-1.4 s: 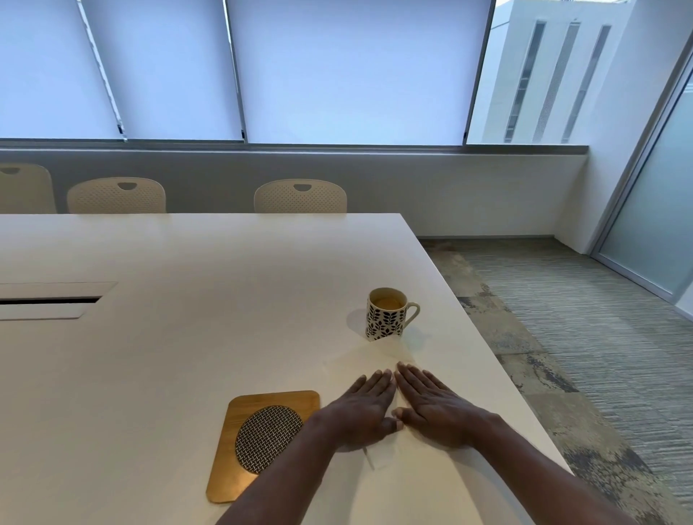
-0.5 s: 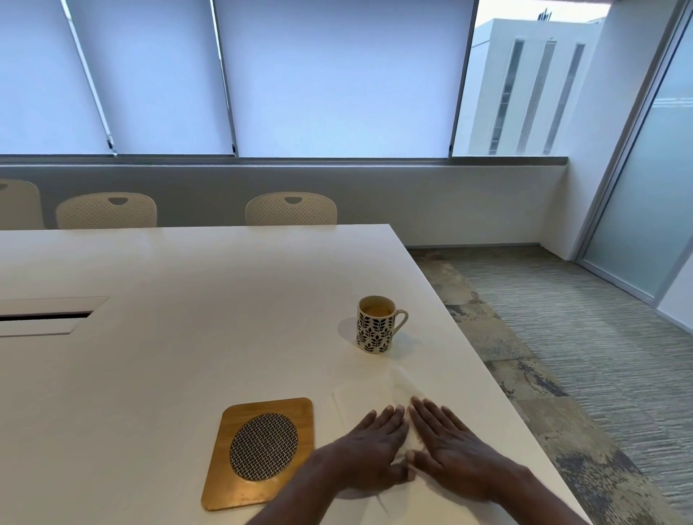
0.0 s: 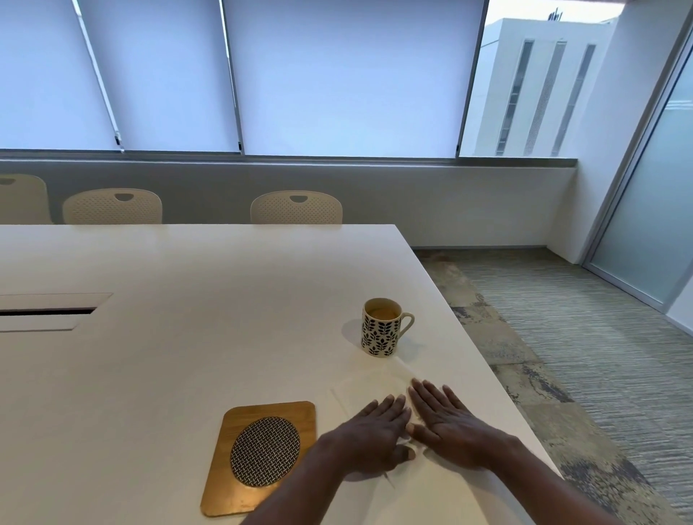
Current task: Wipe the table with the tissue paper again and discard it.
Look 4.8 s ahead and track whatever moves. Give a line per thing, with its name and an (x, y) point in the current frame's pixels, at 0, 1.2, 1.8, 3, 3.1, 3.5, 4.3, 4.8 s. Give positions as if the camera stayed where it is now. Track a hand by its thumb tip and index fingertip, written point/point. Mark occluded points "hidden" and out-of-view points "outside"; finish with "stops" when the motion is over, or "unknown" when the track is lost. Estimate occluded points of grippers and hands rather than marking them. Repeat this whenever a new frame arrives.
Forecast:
white tissue paper: (394, 405) (418, 437) (404, 407) (415, 366) (411, 366) (416, 370) (441, 377) (454, 373)
left hand: (410, 446)/(409, 401) (413, 437)/(417, 432) (382, 404)/(393, 404) (417, 370)/(415, 351) (407, 369)/(407, 352) (416, 363)/(421, 360) (441, 364)/(439, 368) (464, 376)/(465, 380)
right hand: (405, 426)/(404, 384) (445, 441)/(429, 439) (416, 406)/(404, 410) (419, 363)/(412, 353) (416, 368)/(404, 352) (422, 381)/(419, 345) (439, 374)/(432, 363) (462, 374)/(456, 360)

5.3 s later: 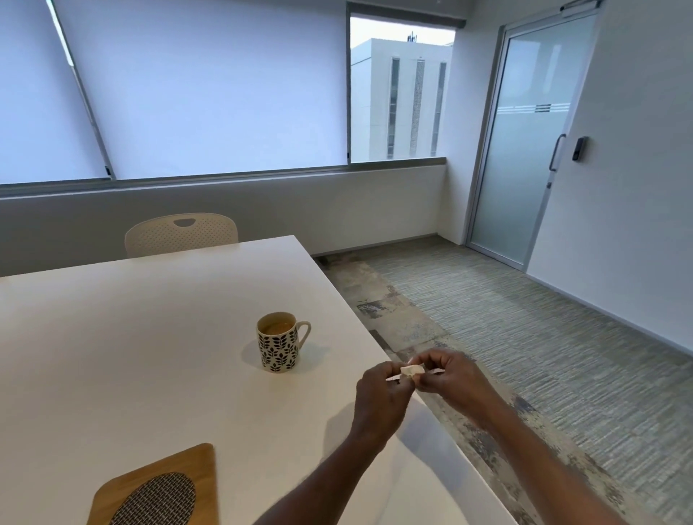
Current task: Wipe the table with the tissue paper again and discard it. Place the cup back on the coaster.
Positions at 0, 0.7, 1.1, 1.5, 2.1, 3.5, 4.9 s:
white tissue paper: (410, 371) (509, 416) hidden hidden hidden hidden hidden
square wooden coaster with patterned centre: (154, 504) (154, 504) (154, 504) (154, 504) (166, 515) (293, 446) (293, 446)
left hand: (416, 375)/(416, 370) (482, 403)/(477, 382) (434, 386)/(428, 365) (276, 399)/(275, 380) (147, 474)/(87, 490) (263, 393)/(248, 402) (287, 342)/(264, 323)
right hand: (413, 381)/(408, 371) (513, 426)/(517, 397) (456, 387)/(457, 369) (278, 441)/(278, 409) outside/(190, 456) (313, 370)/(319, 352) (303, 323)/(300, 325)

